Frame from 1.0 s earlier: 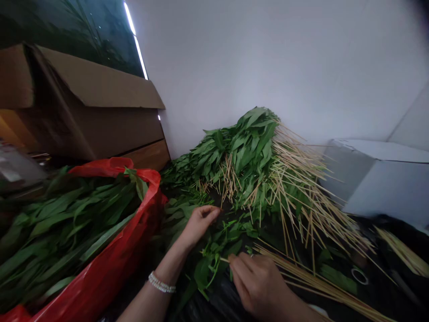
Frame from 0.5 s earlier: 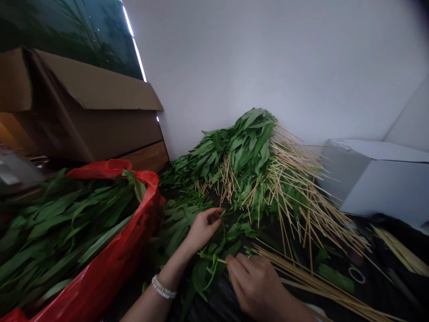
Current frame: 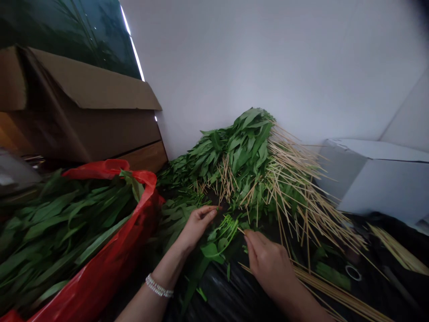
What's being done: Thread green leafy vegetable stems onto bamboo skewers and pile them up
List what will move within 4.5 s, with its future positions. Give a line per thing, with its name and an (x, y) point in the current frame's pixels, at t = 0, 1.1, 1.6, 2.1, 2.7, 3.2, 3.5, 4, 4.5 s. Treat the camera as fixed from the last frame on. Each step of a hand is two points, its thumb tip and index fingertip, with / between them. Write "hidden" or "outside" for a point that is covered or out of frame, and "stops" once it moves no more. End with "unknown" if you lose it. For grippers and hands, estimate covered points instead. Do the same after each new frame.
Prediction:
bamboo skewer with leafy greens: (236, 228) (235, 229) (235, 230) (235, 230) (234, 230) (234, 233) (234, 231) (227, 232) (232, 235)
green leafy stem: (214, 224) (215, 228) (214, 230) (214, 230) (214, 233) hidden hidden hidden hidden
left hand: (220, 211)/(222, 208) (223, 216)/(224, 216) (222, 216)/(224, 217) (223, 217)/(223, 219) (225, 221)/(226, 218) (227, 226)/(224, 228) (226, 224)/(225, 226) (234, 241)/(231, 236) (228, 231)/(229, 233)
right hand: (250, 240)/(243, 236) (249, 241)/(242, 238) (250, 243)/(242, 239) (250, 243)/(242, 238) (249, 243)/(241, 241) (249, 246)/(240, 244) (249, 243)/(240, 240) (246, 248)/(235, 242) (248, 247)/(236, 241)

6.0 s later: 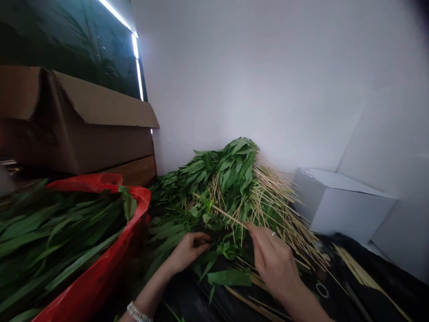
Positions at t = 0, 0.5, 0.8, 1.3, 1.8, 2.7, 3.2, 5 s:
bamboo skewer with leafy greens: (218, 209) (246, 145) (258, 130) (256, 139) (255, 148) stops
bare bamboo skewer: hidden hidden hidden hidden hidden (269, 281) (259, 261) (387, 263)
green leafy stem: hidden hidden hidden hidden hidden (223, 250) (213, 244) (213, 247)
left hand: (211, 246)/(213, 244) (208, 245)/(211, 244) (205, 245)/(209, 242) (205, 244)/(209, 244) (210, 243)/(212, 243) (221, 249)/(224, 247) (213, 233)/(216, 233) (214, 232)/(213, 231)
right hand: (258, 239)/(245, 224) (274, 179)/(266, 169) (272, 150)/(271, 144) unknown

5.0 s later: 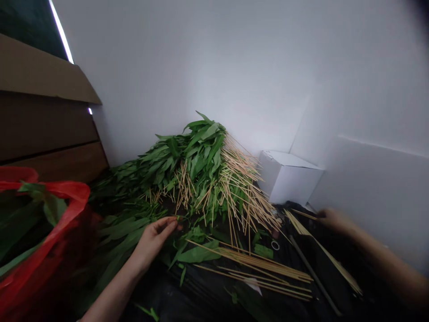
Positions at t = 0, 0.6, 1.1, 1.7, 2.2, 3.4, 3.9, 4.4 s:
bamboo skewer with leafy greens: hidden (226, 242) (194, 219) (195, 227) (195, 232) (190, 238) (204, 223) (198, 230)
green leafy stem: (180, 237) (177, 242) (177, 241) (173, 240) (174, 242) (184, 254) (197, 256) (192, 256)
left hand: (180, 222)/(180, 221) (178, 224)/(181, 223) (178, 225)/(181, 222) (174, 223)/(177, 221) (176, 224)/(177, 222) (185, 236)/(186, 234) (183, 237)/(185, 235) (179, 228)/(180, 224)
right hand: (320, 219)/(320, 223) (234, 240)/(233, 249) (210, 230)/(200, 221) (210, 237)/(198, 226) (210, 241)/(197, 229) (204, 244)/(193, 235) (213, 233)/(206, 225) (208, 239)/(200, 231)

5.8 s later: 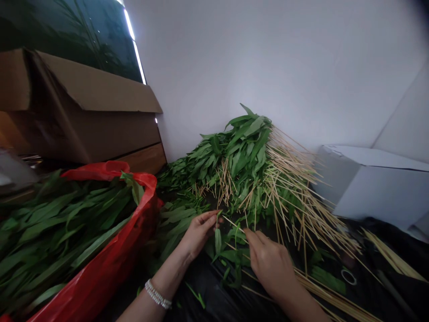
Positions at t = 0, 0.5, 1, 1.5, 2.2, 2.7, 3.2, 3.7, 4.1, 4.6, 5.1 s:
bamboo skewer with leafy greens: (240, 230) (239, 230) (238, 231) (238, 233) (222, 250) (212, 270) (225, 249) (239, 229) (239, 229) (238, 231) (237, 234)
green leafy stem: hidden hidden hidden hidden hidden (233, 226) (226, 226) (218, 230) (218, 232) (218, 235) (213, 245)
left hand: (219, 217)/(221, 212) (221, 219)/(224, 216) (223, 221)/(225, 219) (224, 221)/(225, 220) (222, 224)/(225, 219) (228, 224)/(238, 221) (228, 217)/(230, 217) (222, 214)/(223, 212) (223, 215)/(223, 215) (225, 219)/(224, 218) (228, 224)/(227, 225)
right hand: (254, 241)/(244, 232) (254, 242)/(243, 233) (253, 244)/(242, 234) (250, 243)/(240, 234) (237, 261)/(227, 250) (231, 282)/(220, 265) (240, 262)/(230, 249) (251, 239)/(244, 232) (250, 241)/(243, 233) (253, 243)/(243, 236) (252, 248)/(241, 239)

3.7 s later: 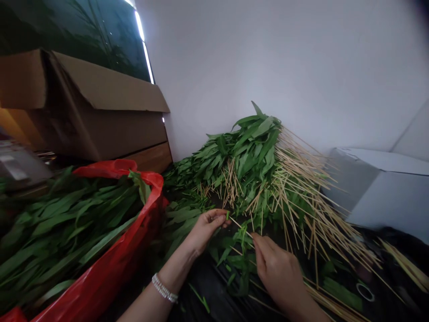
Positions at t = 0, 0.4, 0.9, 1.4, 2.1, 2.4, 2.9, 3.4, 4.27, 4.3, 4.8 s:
bamboo skewer with leafy greens: (246, 233) (246, 233) (245, 235) (244, 238) (227, 256) (222, 266) (226, 258) (245, 234) (244, 235) (244, 236) (243, 240)
green leafy stem: (225, 233) (224, 235) (224, 238) (219, 248) (204, 274) hidden hidden hidden hidden hidden hidden
green leafy stem: hidden hidden hidden hidden hidden (243, 229) (231, 233) (223, 237) (222, 240) (222, 240) (220, 249)
left hand: (229, 217)/(230, 214) (229, 218)/(229, 217) (231, 221)/(230, 220) (235, 227)/(233, 228) (219, 216)/(223, 211) (247, 220)/(241, 223) (239, 218)/(236, 215) (225, 219)/(223, 216) (226, 217)/(228, 216) (226, 218)/(228, 216) (232, 229)/(229, 227)
right hand: (258, 244)/(251, 236) (258, 246)/(250, 237) (261, 249)/(250, 240) (260, 253)/(248, 243) (245, 270)/(234, 259) (238, 281)/(229, 267) (245, 274)/(235, 260) (257, 246)/(250, 239) (256, 247)/(248, 240) (256, 247)/(248, 240) (255, 251)/(246, 242)

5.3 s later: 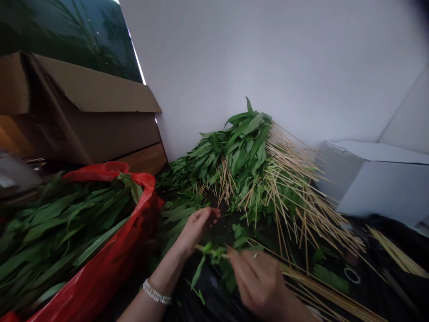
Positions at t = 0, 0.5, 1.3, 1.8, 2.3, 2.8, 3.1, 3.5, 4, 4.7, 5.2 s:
bamboo skewer with leafy greens: (219, 254) (199, 287) (201, 281) (234, 230) (236, 229) (234, 228) (235, 228) (234, 229) (233, 234) (263, 208) (281, 197)
green leafy stem: hidden (236, 233) (212, 234) (213, 234) (211, 241) (207, 238) (207, 238) (212, 242) (211, 245) hidden hidden
left hand: (214, 211)/(222, 215) (232, 238)/(235, 235) (219, 215)/(220, 212) (221, 218)/(219, 216) (222, 218)/(222, 215) (220, 217)/(220, 217) (220, 217)/(219, 218) (222, 219)/(222, 221) (225, 222)/(226, 227) (224, 217)/(230, 221) (229, 235)/(234, 232)
right hand: (239, 267)/(227, 251) (222, 289)/(211, 278) (226, 286)/(213, 274) (249, 244)/(241, 236) (251, 241)/(243, 235) (250, 242)/(242, 235) (251, 241)/(242, 235) (250, 243)/(242, 237) (247, 246)/(238, 241) (276, 227)/(269, 218) (292, 215)/(287, 209)

